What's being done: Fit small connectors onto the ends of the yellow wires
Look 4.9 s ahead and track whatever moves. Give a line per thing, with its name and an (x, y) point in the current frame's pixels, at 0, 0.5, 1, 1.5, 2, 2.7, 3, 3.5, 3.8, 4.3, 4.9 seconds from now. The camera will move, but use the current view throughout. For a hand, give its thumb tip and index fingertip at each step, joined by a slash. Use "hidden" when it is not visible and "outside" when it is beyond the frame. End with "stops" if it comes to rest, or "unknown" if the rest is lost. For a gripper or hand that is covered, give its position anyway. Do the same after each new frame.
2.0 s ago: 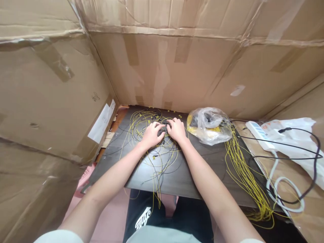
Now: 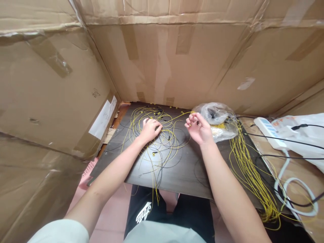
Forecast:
yellow wire with black end: (180, 116) (195, 100) (183, 123) (192, 134) stops
left hand: (161, 126)/(162, 128) (161, 125)/(161, 128) (157, 129)/(159, 123) (161, 130)/(161, 127) (160, 128)/(161, 128) (152, 123)/(154, 122) (151, 123)/(152, 122) (153, 124)/(154, 119) (153, 123)/(153, 117) (164, 127)/(164, 125) (164, 123)/(167, 125)
right hand: (195, 113)/(191, 117) (240, 81)/(226, 89) (188, 121)/(187, 119) (166, 135)/(164, 136) (170, 132)/(169, 134) (170, 132)/(168, 131) (165, 125)/(164, 127) (152, 124)/(154, 121) (159, 123)/(158, 119) (174, 121)/(175, 114) (171, 125)/(170, 122)

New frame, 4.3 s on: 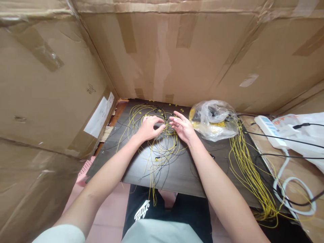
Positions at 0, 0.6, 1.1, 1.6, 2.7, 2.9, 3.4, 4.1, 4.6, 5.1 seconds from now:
yellow wire with black end: hidden hidden hidden hidden (159, 122) (158, 122) (148, 117) (156, 117) (166, 105) (171, 71)
left hand: (163, 125)/(163, 124) (163, 122)/(166, 124) (163, 125)/(165, 126) (158, 118)/(160, 122) (161, 115)/(165, 122) (159, 114)/(161, 123) (147, 106)/(151, 113) (159, 117)/(162, 117) (166, 94)/(169, 99) (168, 8)/(173, 33)
right hand: (174, 119)/(174, 112) (170, 124)/(169, 120) (166, 127)/(163, 121) (162, 129)/(163, 129) (165, 127)/(164, 129) (166, 125)/(165, 129) (184, 122)/(181, 123) (157, 133)/(157, 120) (163, 127)/(165, 125) (165, 130)/(165, 131)

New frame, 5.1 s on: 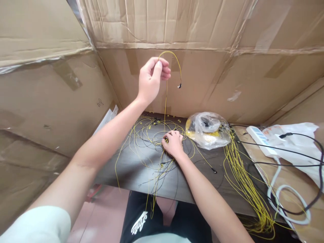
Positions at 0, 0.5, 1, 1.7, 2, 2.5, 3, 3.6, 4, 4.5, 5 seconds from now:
yellow wire with black end: (166, 91) (142, 71) (164, 131) (155, 102) (163, 119) (155, 129) (158, 139) (165, 136) (165, 136) (165, 140) (159, 137)
left hand: (162, 54)/(166, 66) (108, 9)/(118, 12) (165, 134)/(168, 131) (156, 94)/(157, 106) (163, 111)/(163, 122) (155, 125)/(156, 126) (153, 127)/(156, 122) (160, 134)/(165, 135) (155, 127)/(163, 135) (165, 140)/(166, 140) (156, 132)/(156, 135)
right hand: (164, 139)/(163, 140) (171, 133)/(169, 137) (168, 133)/(167, 135) (170, 135)/(169, 136) (174, 133)/(172, 131) (171, 130)/(168, 131) (163, 132)/(161, 140) (173, 125)/(170, 131) (174, 127)/(171, 133) (163, 140)/(164, 146) (169, 134)/(165, 136)

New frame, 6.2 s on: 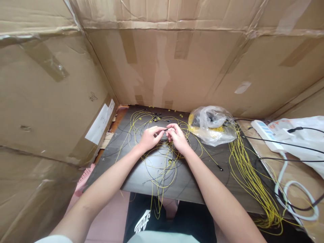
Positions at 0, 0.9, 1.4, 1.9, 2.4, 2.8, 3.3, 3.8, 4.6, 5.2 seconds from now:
small yellow connector: hidden (180, 112) (170, 125) (168, 133) stops
right hand: (167, 131)/(167, 128) (182, 118)/(180, 115) (174, 126)/(169, 126) (170, 133)/(167, 133) (167, 134)/(168, 131) stops

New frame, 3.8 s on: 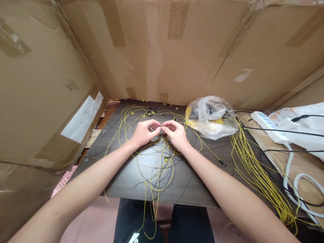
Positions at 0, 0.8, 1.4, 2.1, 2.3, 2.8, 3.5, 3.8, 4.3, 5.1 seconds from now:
right hand: (161, 127)/(162, 126) (161, 128)/(162, 127) (160, 127)/(161, 126) (161, 128)/(161, 129) (162, 127)/(162, 130) (161, 128)/(161, 131) (161, 123)/(162, 135) (161, 123)/(162, 135) (161, 125)/(161, 131) (161, 127)/(163, 135)

